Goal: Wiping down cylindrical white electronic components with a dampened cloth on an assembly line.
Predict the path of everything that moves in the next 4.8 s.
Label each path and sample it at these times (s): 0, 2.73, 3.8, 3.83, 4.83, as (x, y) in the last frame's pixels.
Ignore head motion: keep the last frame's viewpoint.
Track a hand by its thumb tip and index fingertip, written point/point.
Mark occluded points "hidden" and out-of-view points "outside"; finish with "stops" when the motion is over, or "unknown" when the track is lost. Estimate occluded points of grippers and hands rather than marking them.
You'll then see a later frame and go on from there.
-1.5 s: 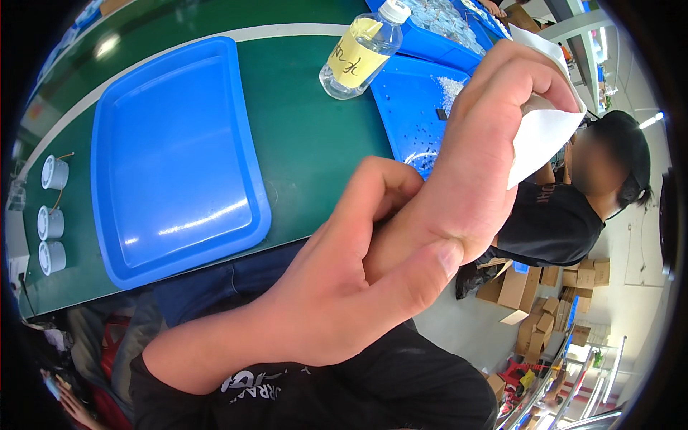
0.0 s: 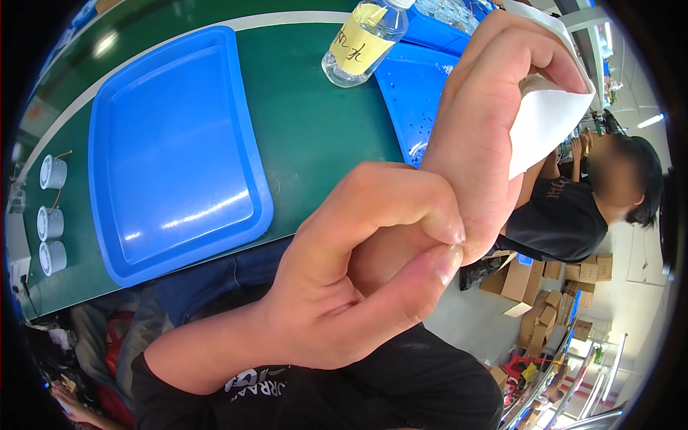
white cloth: (548, 113) (554, 112) (266, 239) (266, 240) (204, 41)
left hand: (427, 255)/(445, 224) (416, 293)/(409, 242) (266, 294)/(261, 193) (286, 295)/(267, 201) unknown
right hand: (579, 130)/(579, 89) (596, 82)/(591, 56) (294, 244)/(257, 208) (280, 256)/(251, 223) outside/(213, 6)

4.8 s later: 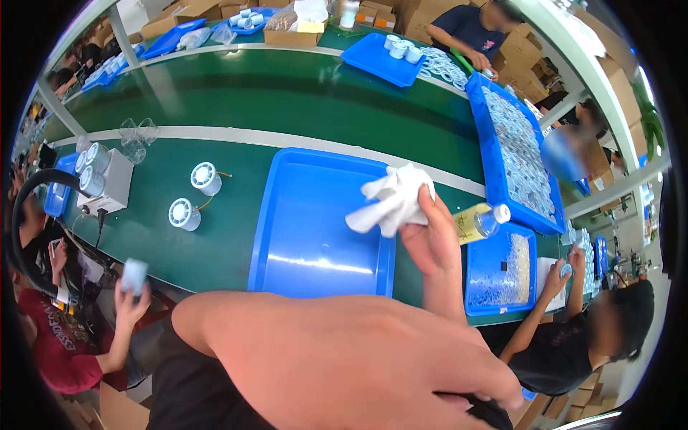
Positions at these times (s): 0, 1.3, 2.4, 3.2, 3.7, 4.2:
white cloth: (393, 200) (377, 126) (376, 327) (361, 286) (328, 277) (342, 277)
blue plastic tray: (326, 228) (311, 213) (406, 62) hidden hidden hidden
blue plastic tray: (384, 59) (370, 83) (349, 232) (356, 239) stops
left hand: outside (257, 292)/(275, 280) (392, 157)/(393, 132) (317, 254)/(348, 271) (361, 270)/(380, 254) (375, 300)/(384, 273)
right hand: (428, 184)/(402, 172) (389, 110)/(392, 107) (381, 328)/(369, 306) (402, 291)/(385, 284) (361, 291)/(346, 266) (411, 276)/(422, 235)

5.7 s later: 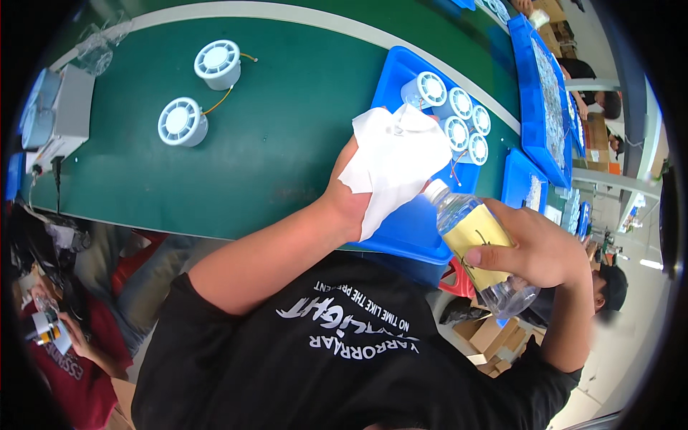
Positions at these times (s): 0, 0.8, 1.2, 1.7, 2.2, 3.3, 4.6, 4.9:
white cloth: (396, 159) (422, 158) (422, 163) (393, 159) (415, 171) (449, 202) (487, 165) (476, 170)
clear bottle with yellow label: (480, 247) (478, 244) (489, 231) (490, 225) (514, 181) (529, 175) stops
white cylindrical component: (425, 91) (425, 91) (425, 91) (425, 91) (425, 91) (420, 94) (465, 190) (457, 183)
left hand: (418, 143)/(427, 131) (446, 151)/(459, 143) (453, 179)/(467, 168) (418, 169)/(433, 153) (404, 115)/(441, 142) (409, 111)/(427, 80) (450, 227)/(449, 150) (455, 208)/(445, 155)
right hand: (470, 255)/(480, 221) (476, 257)/(468, 223) (487, 249)/(478, 217) (489, 239)/(475, 204) (497, 186)/(513, 167) (484, 191)/(453, 186) (493, 166)/(465, 167) (472, 212)/(475, 164)

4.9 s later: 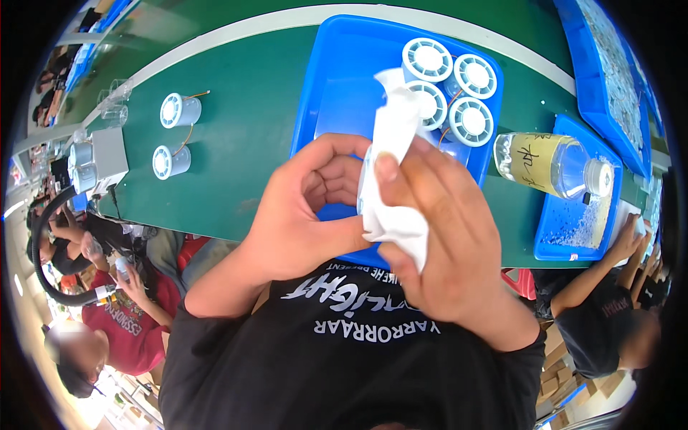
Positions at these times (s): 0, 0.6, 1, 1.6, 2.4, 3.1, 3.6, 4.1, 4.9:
white cloth: (393, 172) (391, 181) (470, 150) (459, 192) (450, 213) (456, 218) (480, 206) (481, 206) (449, 219)
white cylindrical component: (376, 191) (385, 188) (409, 193) (391, 196) (404, 202) (414, 201) stops
left hand: (381, 226)/(376, 149) (387, 223)/(383, 138) (379, 226)/(374, 156) (368, 223)/(364, 165) (373, 225)/(389, 213) (381, 243)/(386, 158) (378, 241)/(375, 149) (374, 237)/(374, 150) (377, 241)/(387, 158)
right hand: (385, 238)/(389, 163) (380, 235)/(389, 164) (491, 142)/(457, 132) (433, 246)/(441, 197) (434, 229)/(430, 208) (467, 232)/(448, 196) (511, 198)/(479, 167) (463, 236)/(476, 198) (454, 209)/(429, 193)

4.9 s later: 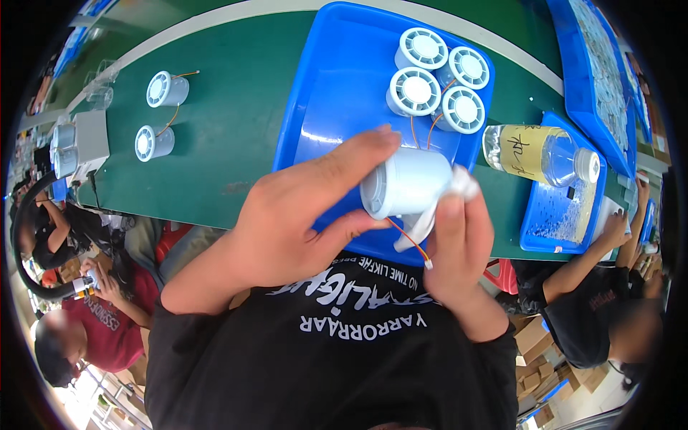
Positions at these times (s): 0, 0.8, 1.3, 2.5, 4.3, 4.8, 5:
white cloth: (443, 204) (466, 190) (446, 189) (405, 177) (377, 171) (429, 173) (389, 182)
white cylindrical component: (406, 183) (423, 172) (414, 168) (153, 54) (136, 88) stops
white cylindrical component: (413, 92) (413, 92) (413, 92) (413, 92) (379, 218) (404, 222) (370, 214)
left hand: (370, 226)/(384, 138) (385, 219)/(382, 108) (376, 201)/(399, 133) (179, 62)/(165, 28) (384, 256)/(371, 177) (391, 260)/(395, 174) (379, 239)/(370, 165)
right hand: (450, 194)/(422, 179) (467, 191)/(444, 167) (455, 178)/(436, 162) (447, 172)/(415, 162) (395, 228)/(391, 174) (439, 190)/(419, 201) (378, 254)/(392, 197)

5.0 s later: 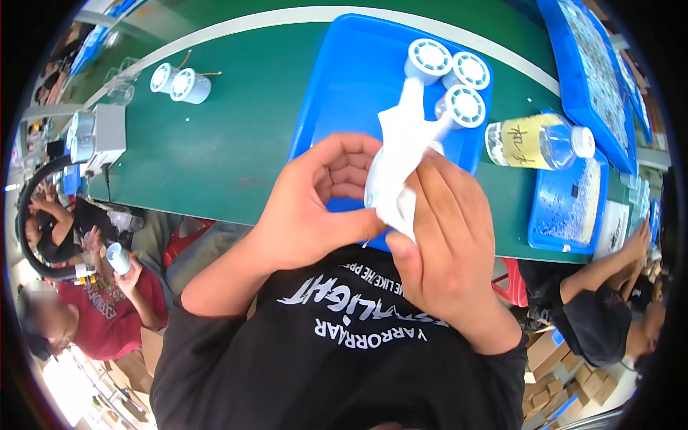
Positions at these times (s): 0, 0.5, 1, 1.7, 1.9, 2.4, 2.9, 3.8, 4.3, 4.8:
white cloth: (402, 156) (401, 140) (429, 132) (412, 155) (434, 147) (428, 151) (447, 157) (444, 151) (437, 163) (436, 145)
white cylindrical component: (385, 185) (396, 170) (382, 184) (372, 172) (374, 164) (378, 159) (400, 149) (392, 150) (394, 158) (357, 124)
left hand: (393, 216)/(384, 149) (393, 187)/(384, 140) (353, 218)/(345, 156) (355, 204)/(352, 145) (350, 200)/(350, 137) (345, 188)/(346, 139) (344, 173)/(357, 116) (364, 194)/(358, 104) (356, 177)/(361, 114) (318, 128)/(337, 107)
right hand: (393, 227)/(405, 170) (405, 182)/(413, 144) (465, 108)/(422, 112) (394, 202)/(391, 175) (429, 172)/(436, 156) (421, 177)/(409, 144) (413, 180)/(423, 148) (426, 155)/(416, 140) (401, 190)/(413, 162) (504, 123)/(450, 97)

